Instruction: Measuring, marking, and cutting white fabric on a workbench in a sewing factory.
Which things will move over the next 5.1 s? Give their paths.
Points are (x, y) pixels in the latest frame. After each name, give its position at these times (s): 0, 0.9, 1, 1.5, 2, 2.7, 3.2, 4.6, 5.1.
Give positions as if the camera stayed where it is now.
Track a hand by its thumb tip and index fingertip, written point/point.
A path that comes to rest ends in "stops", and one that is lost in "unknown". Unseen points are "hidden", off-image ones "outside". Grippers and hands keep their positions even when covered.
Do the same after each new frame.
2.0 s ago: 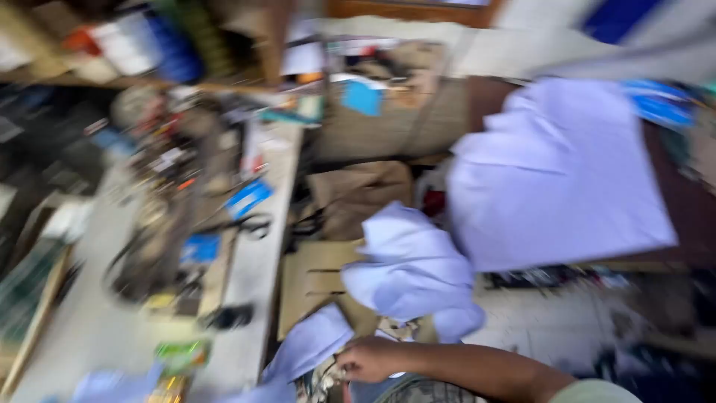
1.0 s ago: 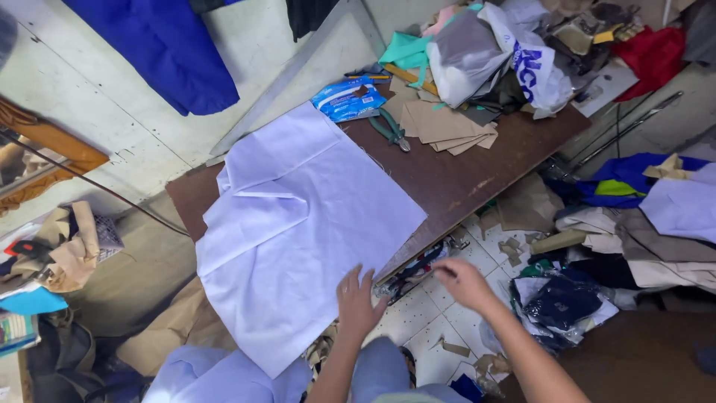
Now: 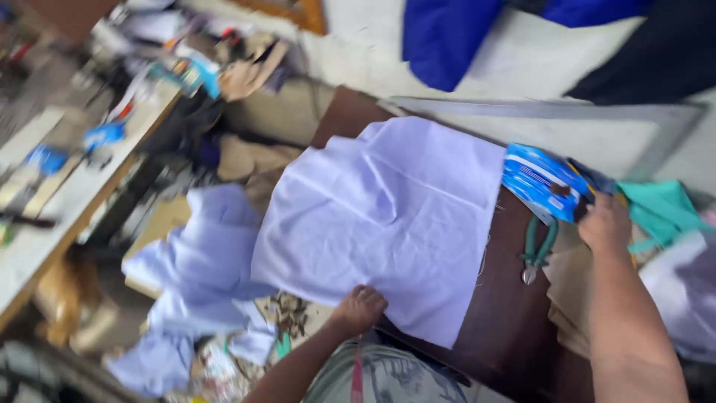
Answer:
white fabric piece: (380, 224) (417, 249) (412, 244) (387, 260) (420, 253) (401, 262) (416, 258) (429, 257) (421, 256)
yellow pencil: (584, 179) (615, 213) (579, 281) (522, 326) (679, 340) (539, 240) (615, 273) (535, 327) (596, 355)
green-handled pliers: (536, 250) (536, 250) (536, 250) (536, 250) (536, 250) (539, 238) (606, 283) (609, 357) (609, 342)
curved metal ruler: (394, 110) (394, 110) (394, 110) (394, 110) (394, 110) (394, 110) (481, 175) stops
left hand: (379, 312)/(382, 308) (462, 316)/(466, 300) (453, 277)/(456, 259) (366, 204)/(356, 184) (295, 132)/(280, 96) (384, 223)/(385, 196) (414, 246)/(416, 210) (309, 222)/(301, 215) (310, 220)/(293, 199)
right hand: (588, 207)/(596, 200) (614, 233)/(618, 227) (569, 278)/(574, 280) (500, 325)/(505, 326) (625, 330)/(637, 324) (523, 244)/(554, 249) (596, 292)/(629, 273) (535, 328)/(550, 334) (575, 356)/(609, 358)

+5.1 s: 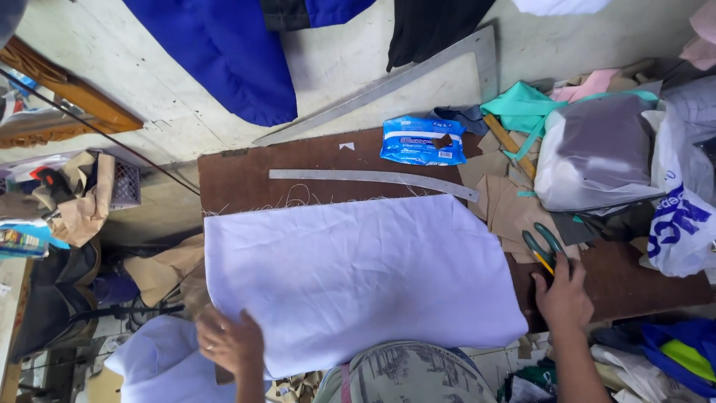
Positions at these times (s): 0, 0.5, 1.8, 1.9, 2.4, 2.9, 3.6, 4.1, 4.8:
yellow pencil: (545, 264) (497, 273) (484, 63) (485, 86) (468, 254) (464, 247) (465, 242) (393, 214) (294, 215)
green-handled pliers: (548, 245) (493, 264) (419, 304) stops
metal L-square ruler: (386, 85) (386, 85) (407, 70) (408, 72) (365, 219) (368, 216) (367, 216) (372, 219) (377, 218)
left hand: (245, 311)/(215, 303) (289, 303)/(262, 287) (230, 278)/(229, 266) (248, 268)/(242, 257) (288, 229)/(240, 244) (318, 229)/(283, 226) (348, 222)/(291, 223) (350, 225)/(291, 224) (348, 233)/(293, 227)
right hand: (532, 275)/(556, 257) (487, 279)/(494, 262) (485, 58)/(511, 34) (484, 59)/(535, 19) (467, 249)/(487, 231) (464, 246)/(479, 226) (460, 241)/(478, 230) (414, 235)/(397, 213) (323, 214)/(304, 217)

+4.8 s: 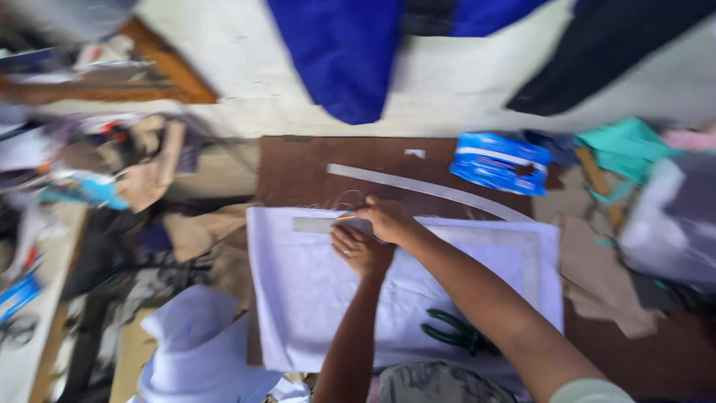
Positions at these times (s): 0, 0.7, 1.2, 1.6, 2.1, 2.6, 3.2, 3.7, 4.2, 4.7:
yellow pencil: (349, 216) (544, 229) (524, 299) (542, 232) (552, 231) (521, 287) (609, 252) (510, 362) (495, 283) (547, 276)
metal L-square ruler: (431, 233) (413, 230) (416, 228) (412, 227) (411, 227) (413, 227) (499, 187) (478, 212) stops
pink measuring tape: hidden hidden hidden hidden hidden hidden hidden outside (476, 315) (506, 316)
left hand: (398, 242)/(343, 225) (405, 232)/(340, 224) (404, 230)/(340, 222) (405, 231)/(339, 223) (404, 231)/(339, 224) (404, 228)/(339, 222) (402, 371)/(385, 368) (386, 400)/(389, 388) outside/(470, 349) (482, 319)/(478, 307)
right hand: (379, 221)/(358, 219) (578, 237)/(560, 234) (528, 307)/(543, 289) (561, 240)/(555, 236) (570, 235)/(570, 235) (517, 296)/(539, 291) (603, 266)/(635, 262) (504, 395)/(501, 394) (500, 280)/(453, 285) (541, 285)/(540, 296)

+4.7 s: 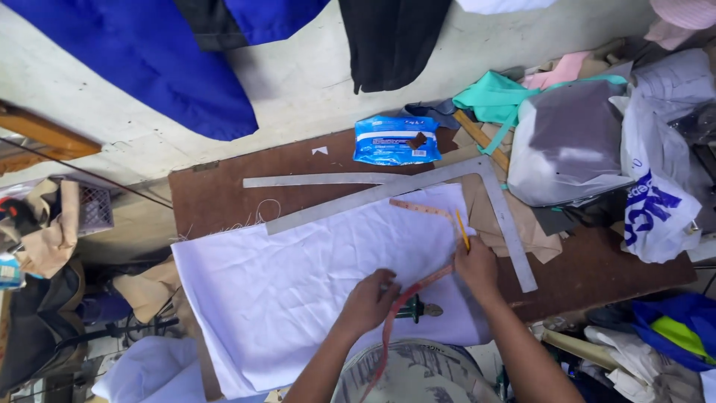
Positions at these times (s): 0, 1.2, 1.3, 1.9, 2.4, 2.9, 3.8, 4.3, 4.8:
yellow pencil: (463, 232) (486, 254) (484, 247) (472, 241) (470, 243) (474, 256) (365, 258) (329, 292) (292, 270)
pink measuring tape: (431, 278) (458, 262) (457, 262) (456, 259) (456, 260) (451, 264) (325, 263) (265, 317) (265, 321)
left hand: (401, 286)/(399, 277) (445, 238)/(434, 213) (445, 238)/(434, 213) (444, 238)/(434, 211) (444, 238)/(434, 212) (440, 239)/(429, 213) (286, 255)/(260, 252) (275, 271)/(258, 244) (273, 276)/(262, 245)
right hand: (459, 241)/(463, 252) (484, 246)/(479, 241) (477, 239)/(479, 228) (460, 233)/(458, 229) (457, 234)/(456, 231) (463, 244)/(463, 238) (368, 275)/(358, 254) (315, 288)/(311, 287) (291, 274)/(285, 269)

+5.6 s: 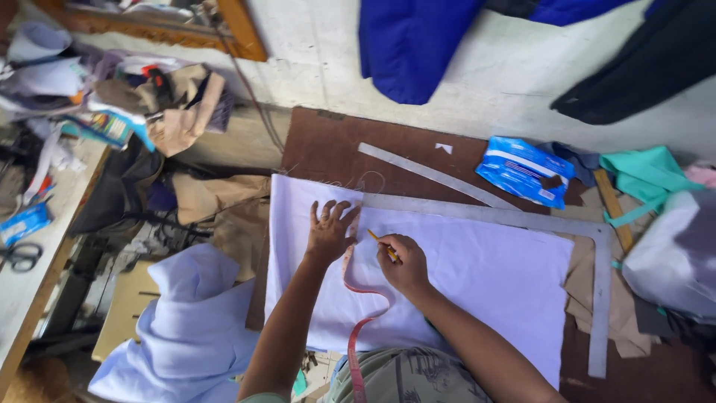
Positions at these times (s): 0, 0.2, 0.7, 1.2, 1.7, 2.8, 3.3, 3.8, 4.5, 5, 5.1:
yellow pencil: (385, 247) (495, 251) (643, 290) (583, 352) (580, 355) (579, 351) (582, 349) (421, 248) (397, 233) (589, 278) (592, 280)
metal L-square ruler: (492, 215) (492, 215) (503, 213) (438, 263) (455, 261) (452, 256) (458, 259) (466, 262) (459, 262) (437, 256) (435, 257)
pink measuring tape: (351, 287) (351, 285) (298, 297) stops
left hand: (354, 243)/(358, 209) (360, 237)/(359, 205) (399, 216)/(401, 203) (343, 288)/(318, 281) (400, 252)/(356, 241) (410, 246)/(360, 234) (405, 245)/(355, 234) (406, 247)/(357, 236) (402, 249)/(357, 237) (403, 243)/(352, 235) (401, 244)/(349, 233)
right hand: (383, 248)/(378, 243) (491, 253)/(488, 244) (594, 293)/(612, 287) (549, 353)/(564, 340) (543, 354)/(559, 344) (542, 347)/(567, 335) (542, 345)/(567, 334) (434, 250)/(433, 247) (408, 230)/(406, 234) (598, 277)/(593, 276) (608, 288)/(599, 279)

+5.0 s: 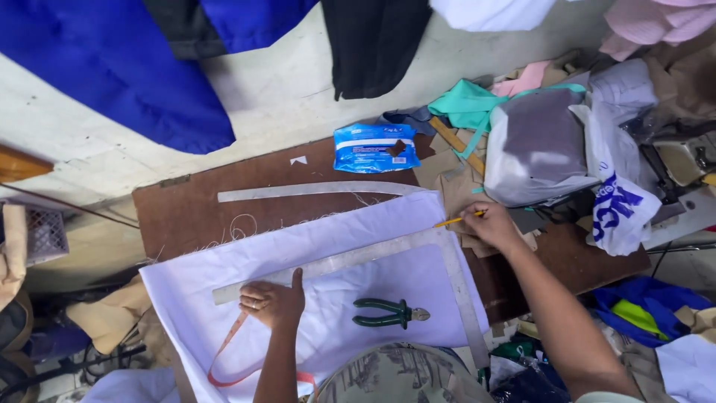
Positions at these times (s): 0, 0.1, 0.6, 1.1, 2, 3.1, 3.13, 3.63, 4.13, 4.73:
yellow pencil: (456, 219) (456, 221) (493, 278) (502, 194) hidden (443, 225) (443, 225) (444, 239) (484, 312) (333, 275)
metal L-square ruler: (347, 259) (345, 261) (349, 260) (368, 183) stops
pink measuring tape: (213, 378) (213, 378) (213, 378) (213, 378) (213, 378) (213, 378) (213, 378) (213, 378) (251, 371) (275, 364)
wooden ruler: (458, 146) (458, 146) (458, 146) (458, 146) (457, 240) (436, 259) stops
left hand: (300, 269)/(251, 286) (299, 271)/(245, 286) (291, 278)/(268, 280) (339, 261)/(337, 253) (420, 241)/(415, 227) (439, 248)/(421, 213) (439, 248)/(421, 213) (440, 247)/(423, 214) (388, 376)/(420, 354) (237, 338)/(238, 339)
right hand: (462, 215)/(459, 216) (468, 222)/(461, 218) (461, 307)/(475, 289) (476, 218)/(486, 205) (458, 237)/(463, 231) (445, 234)/(440, 221) (445, 234)/(440, 221) (454, 259)/(446, 246) (551, 347)/(507, 341) (339, 312)/(335, 301)

